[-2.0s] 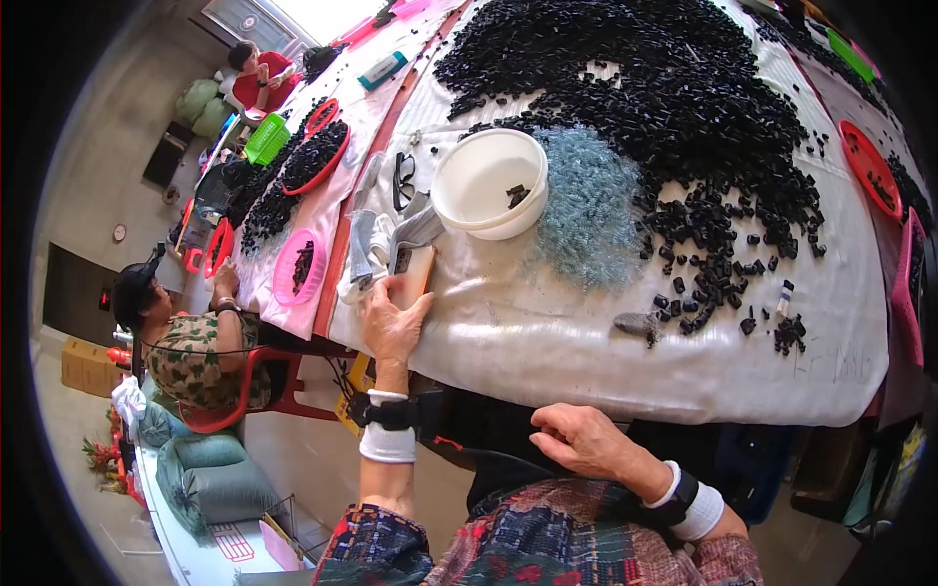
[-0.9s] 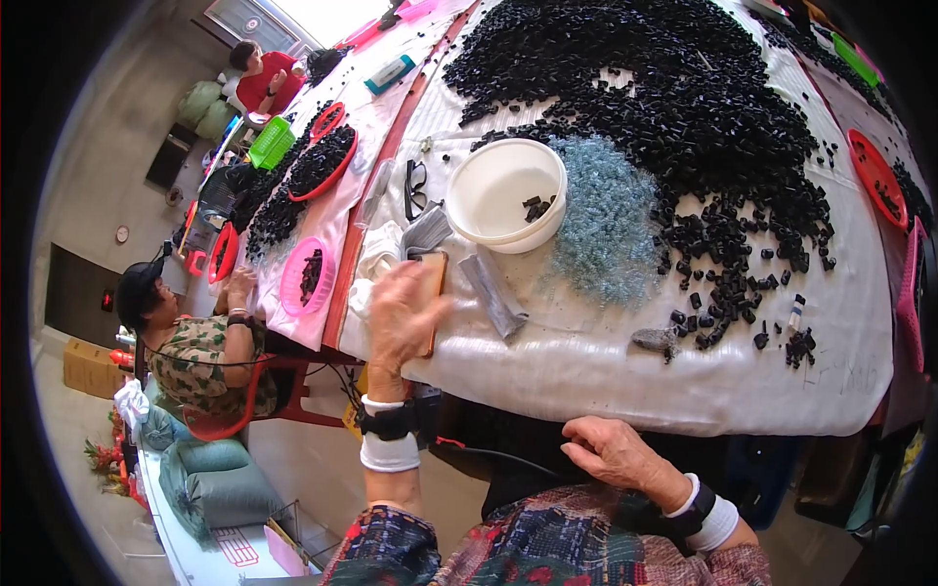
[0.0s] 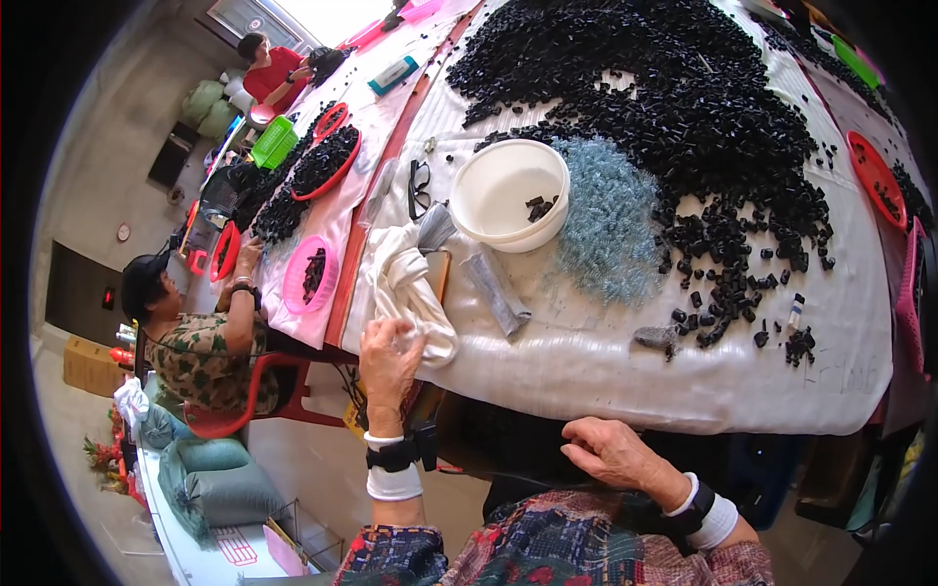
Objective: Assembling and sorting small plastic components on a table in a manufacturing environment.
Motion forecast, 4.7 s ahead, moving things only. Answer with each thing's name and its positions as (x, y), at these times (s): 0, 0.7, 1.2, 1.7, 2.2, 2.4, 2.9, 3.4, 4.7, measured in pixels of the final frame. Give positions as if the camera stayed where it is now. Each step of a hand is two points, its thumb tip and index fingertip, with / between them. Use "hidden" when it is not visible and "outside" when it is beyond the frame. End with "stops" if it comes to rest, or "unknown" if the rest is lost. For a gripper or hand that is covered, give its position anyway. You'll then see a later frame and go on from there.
left hand: (424, 336)/(404, 331) (448, 302)/(440, 270) (433, 287)/(409, 262) (433, 286)/(439, 276) (493, 321)/(498, 312) (505, 324)/(511, 318) (544, 318)/(549, 313) (577, 340)/(581, 335) (597, 318)/(602, 317)
right hand: (569, 451)/(571, 437) (583, 448)/(585, 433) (592, 460)/(593, 447) (620, 483)/(625, 476) (700, 440)/(699, 424) (757, 385)/(749, 376) (814, 350)/(798, 343) (838, 320)/(820, 312) (767, 307)/(751, 301)

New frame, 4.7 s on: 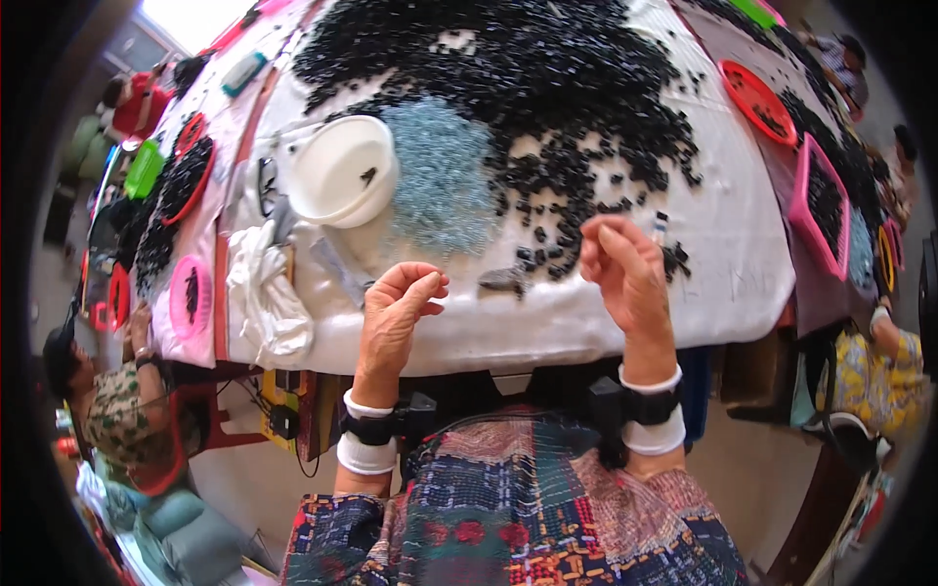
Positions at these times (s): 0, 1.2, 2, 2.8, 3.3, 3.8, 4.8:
gray finger sleeve: (503, 280) (511, 285) (486, 302) (483, 306) (486, 305) (479, 296) (496, 269)
left hand: (429, 275)/(437, 273) (505, 295)/(498, 287) (484, 298)/(480, 294) (474, 295)/(475, 294) (480, 300)/(475, 296) (474, 289)/(468, 286) (490, 292)/(486, 285)
right hand: (608, 228)/(590, 226) (522, 280)/(517, 272) (495, 288)/(490, 285) (492, 297)/(491, 299) (494, 294)/(490, 296) (498, 312)/(485, 291) (512, 305)/(492, 268)

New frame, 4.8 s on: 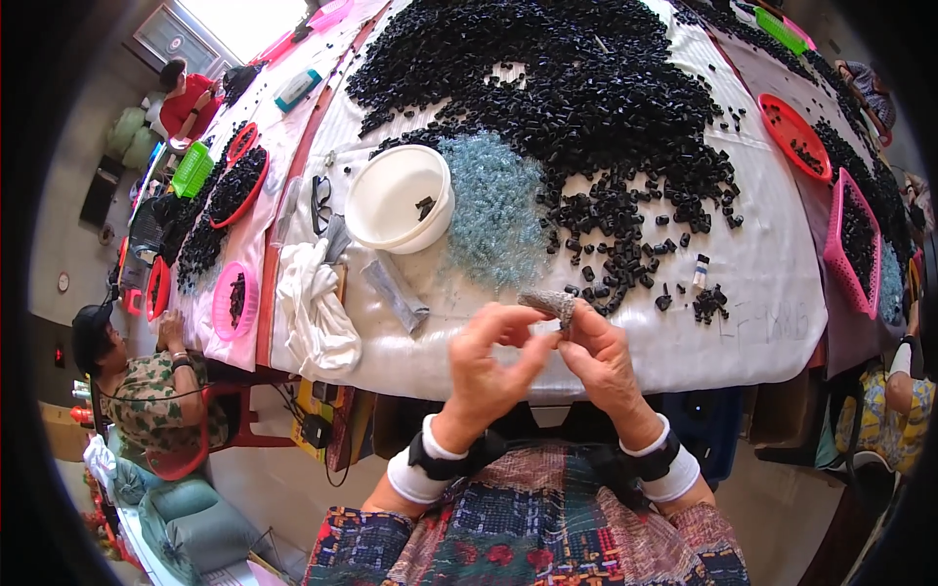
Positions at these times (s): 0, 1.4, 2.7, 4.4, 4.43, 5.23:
gray finger sleeve: (550, 305) (537, 339) (559, 340) (563, 323) (562, 322) (550, 326)
left hand: (543, 326)/(540, 320) (481, 315)/(483, 308) (545, 322)/(563, 312) (571, 322)/(559, 330) (572, 320)/(559, 327) (554, 337)/(538, 349)
right hand: (563, 340)/(546, 303) (561, 408)/(535, 343) (589, 426)/(548, 343) (565, 348)/(564, 313) (565, 347)/(564, 314) (553, 355)/(553, 340)

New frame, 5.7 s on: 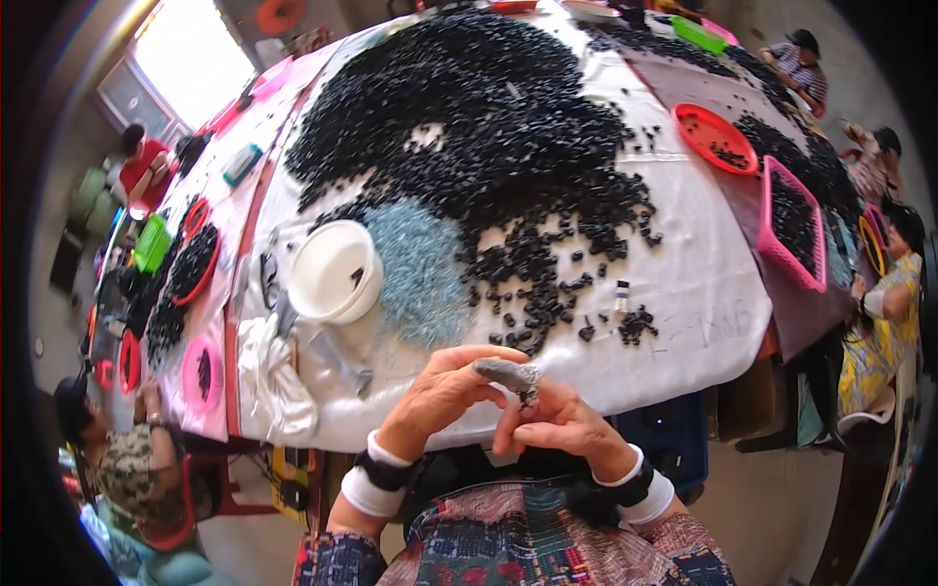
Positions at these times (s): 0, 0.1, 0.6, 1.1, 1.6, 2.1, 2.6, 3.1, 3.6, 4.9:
gray fabric strip: (340, 360) (340, 360) (340, 360) (340, 360) (340, 360) (340, 360) (322, 351) (289, 335) (296, 344) (296, 344)
gray finger sleeve: (509, 377) (500, 384) (500, 427) (494, 423) (490, 406) (477, 416) (514, 360) (555, 314) (513, 322) hidden
left hand: (489, 361)/(513, 357) (479, 372)/(507, 371) (487, 412)/(503, 420) (482, 423)/(502, 422) (485, 411)/(501, 391) (510, 441)/(524, 403) (349, 370)/(342, 362) (326, 350)/(312, 342) (409, 383)/(412, 379) (424, 355)/(426, 342)
right hand: (517, 432)/(490, 387) (518, 443)/(488, 403) (538, 469)/(489, 452) (540, 469)/(492, 454) (528, 463)/(472, 422) (522, 473)/(465, 418) (520, 412)/(507, 361) (550, 352)/(547, 328) (517, 360)/(506, 343) (566, 487)/(554, 474)

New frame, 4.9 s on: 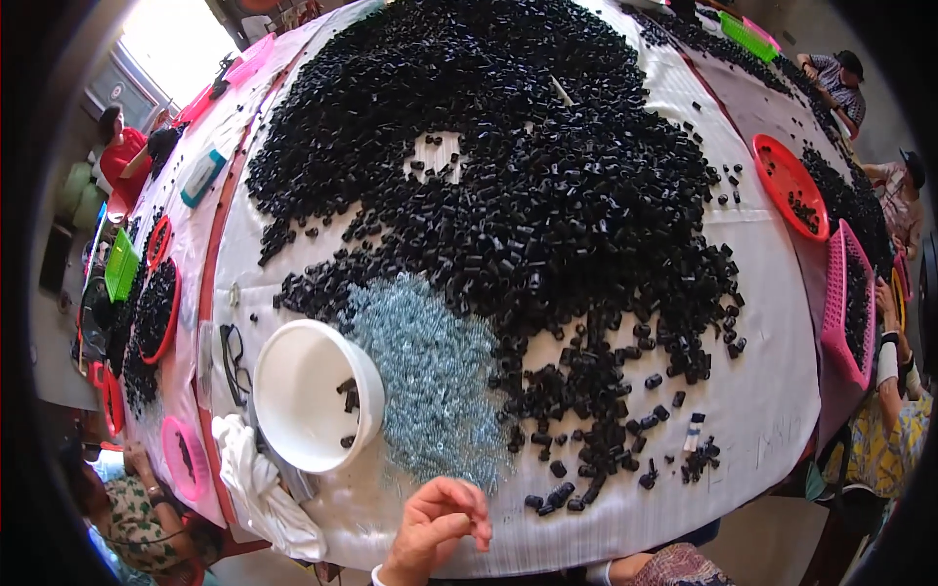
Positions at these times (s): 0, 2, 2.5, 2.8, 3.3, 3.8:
gray finger sleeve: hidden (476, 462) (593, 436) (500, 448) (547, 420) (550, 509)
right hand: (586, 554)/(574, 540) (507, 484)/(481, 471) (597, 465)/(584, 452) (539, 465)/(518, 458) (570, 446)/(559, 434) (540, 541)/(532, 524)

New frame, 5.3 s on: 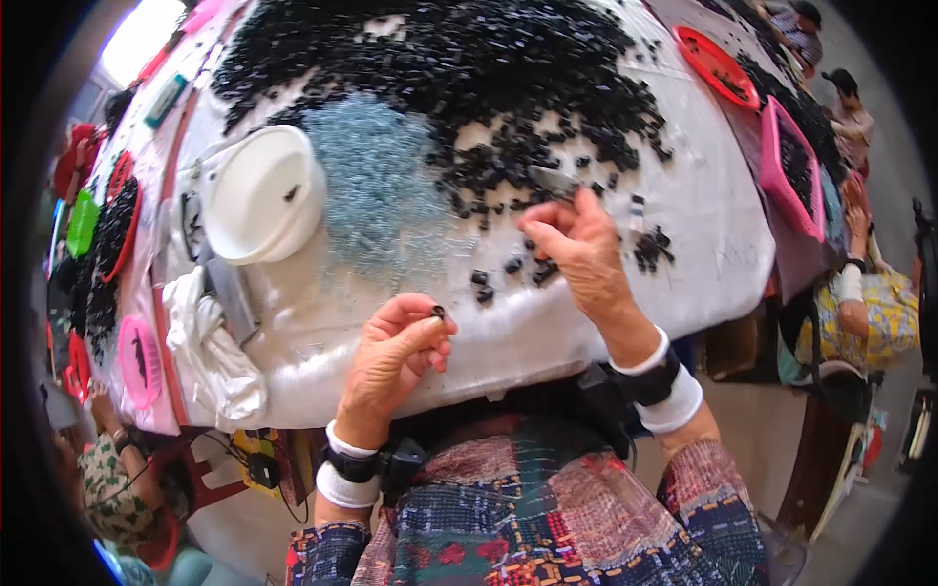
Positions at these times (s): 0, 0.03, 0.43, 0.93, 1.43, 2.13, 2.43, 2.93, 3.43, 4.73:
gray finger sleeve: (554, 182) (556, 183) (515, 216) (553, 180) (533, 173) (488, 216) (470, 211) (495, 206) (485, 213) (472, 214)
small black plastic cap: (438, 312) (439, 310) (435, 311) (423, 292) (391, 254) (416, 289) (422, 289) (445, 277) (451, 265) (406, 251)
left hand: (430, 322)/(431, 307) (431, 322)/(431, 307) (427, 319)/(429, 305) (415, 299)/(417, 291) (377, 261)/(384, 257) (407, 297)/(411, 288) (414, 298)/(418, 289) (446, 287)/(441, 276) (456, 275)/(446, 264) (413, 258)/(406, 245)
right hand: (530, 224)/(542, 206) (533, 224)/(541, 201) (518, 261)/(525, 248) (533, 223)/(533, 190) (532, 220)/(531, 204) (519, 244)/(501, 226) (493, 240)/(479, 223) (503, 249)/(488, 208) (474, 267)/(473, 226) (438, 251)/(469, 242)

